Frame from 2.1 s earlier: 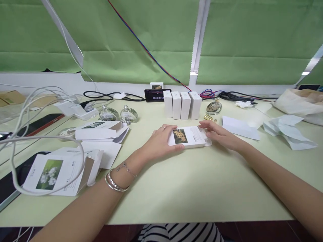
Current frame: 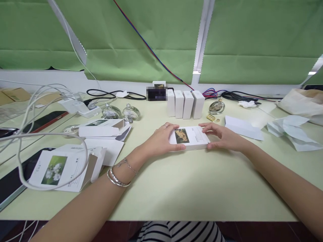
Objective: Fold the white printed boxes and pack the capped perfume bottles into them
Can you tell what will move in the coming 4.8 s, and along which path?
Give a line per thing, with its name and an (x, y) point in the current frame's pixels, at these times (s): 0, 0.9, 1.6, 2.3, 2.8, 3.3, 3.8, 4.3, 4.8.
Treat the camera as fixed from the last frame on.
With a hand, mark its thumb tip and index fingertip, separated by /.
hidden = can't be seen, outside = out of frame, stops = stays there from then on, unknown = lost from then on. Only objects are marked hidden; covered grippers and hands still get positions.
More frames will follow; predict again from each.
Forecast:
white printed perfume box: (189, 137) hidden (191, 138) (203, 141) (210, 141) (209, 135) (233, 132) stops
plain white cardboard insert: (244, 128) (244, 128) (237, 125) (233, 115) (228, 105) (183, 129) (191, 149) stops
right hand: (206, 146)/(204, 133) (205, 137)/(204, 128) (226, 130)/(228, 117) unknown

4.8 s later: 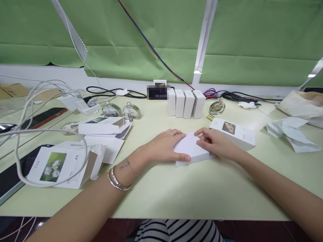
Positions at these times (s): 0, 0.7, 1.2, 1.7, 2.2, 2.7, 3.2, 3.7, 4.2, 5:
plain white cardboard insert: (192, 148) (191, 144) (191, 144) (191, 144) (190, 144) (189, 144) (185, 146) (185, 145) (186, 144) (185, 147)
left hand: (192, 161)/(188, 137) (187, 157)/(189, 135) (186, 157)/(190, 135) (189, 159)/(190, 135) unknown
right hand: (197, 141)/(195, 138) (206, 131)/(202, 130) (207, 131)/(204, 129) (206, 135)/(202, 130) (204, 153)/(196, 130) (201, 154)/(195, 130) (195, 154)/(188, 132) (195, 156)/(189, 131) (195, 155)/(190, 131) (203, 144)/(200, 122)

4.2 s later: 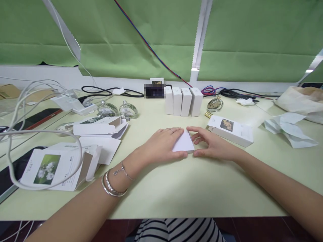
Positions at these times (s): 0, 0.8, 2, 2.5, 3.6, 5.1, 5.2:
white printed perfume box: (231, 130) (231, 130) (206, 124) (201, 136) (220, 131) (229, 132) (229, 132)
left hand: (187, 154)/(185, 133) (183, 156)/(191, 141) (189, 142)/(193, 133) (202, 161)/(203, 129) (185, 161)/(182, 127) (184, 157)/(180, 136) (184, 157)/(180, 136)
right hand: (193, 154)/(187, 129) (201, 142)/(197, 120) (206, 142)/(203, 112) (195, 156)/(193, 121) (217, 141)/(217, 127) (194, 140)/(194, 138) (194, 143)/(193, 139)

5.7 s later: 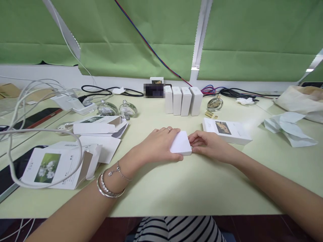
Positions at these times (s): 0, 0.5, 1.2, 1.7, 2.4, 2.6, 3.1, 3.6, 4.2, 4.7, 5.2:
white printed perfume box: (228, 131) (228, 131) (209, 134) (200, 141) (198, 134) (200, 133) (196, 132) (189, 130) (201, 121) (178, 120) (162, 112)
plain white cardboard insert: (181, 144) (181, 144) (187, 145) (180, 144) (179, 133) (190, 136) (196, 126) (190, 122) (201, 112) (178, 115) (162, 105)
left hand: (183, 157)/(181, 134) (183, 157)/(181, 134) (191, 162)/(190, 132) (189, 158)/(185, 137) (182, 129)/(175, 133) (192, 138)/(190, 138) (182, 131)/(184, 121) (182, 130)/(180, 122) (182, 131)/(179, 111) (175, 131)/(172, 118) (165, 122)/(145, 99)
right hand: (192, 150)/(189, 143) (199, 141)/(197, 140) (213, 150)/(202, 121) (203, 160)/(192, 131) (198, 148)/(196, 126) (197, 148)/(194, 125) (205, 139)/(189, 125) (196, 139)/(189, 127) (205, 128)/(205, 118) (199, 130)/(197, 117) (221, 113)/(225, 104)

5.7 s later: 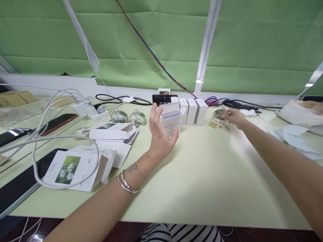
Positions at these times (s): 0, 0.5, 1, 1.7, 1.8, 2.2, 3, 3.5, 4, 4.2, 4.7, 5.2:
round glass perfume bottle: (220, 116) (195, 141) (195, 145) (188, 145) (187, 145) (190, 145) (192, 146) stops
small gold spray nozzle: (221, 127) (221, 127) (219, 127) (198, 137) stops
left hand: (180, 129)/(163, 108) (196, 151)/(195, 131) (192, 150)/(195, 138) (191, 151)/(196, 140) stops
right hand: (221, 116)/(223, 113) (201, 143)/(198, 138) (222, 131)/(218, 128) (201, 135)/(200, 135) (201, 136)/(201, 136) (202, 136)/(200, 137) (202, 136)/(200, 139) (203, 136)/(199, 141) (200, 137)/(201, 140) stops

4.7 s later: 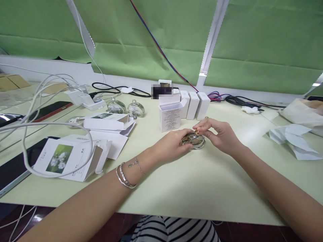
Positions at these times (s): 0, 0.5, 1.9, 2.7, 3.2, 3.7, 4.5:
gold bottle cap: (206, 118) (206, 118) (206, 118) (206, 118) (206, 118) (208, 125) (200, 128)
right hand: (200, 131)/(201, 134) (200, 131)/(202, 135) (199, 132)/(201, 134) (198, 131)/(199, 130) (215, 118)/(208, 116) (208, 127)/(205, 127) (200, 134)/(202, 124)

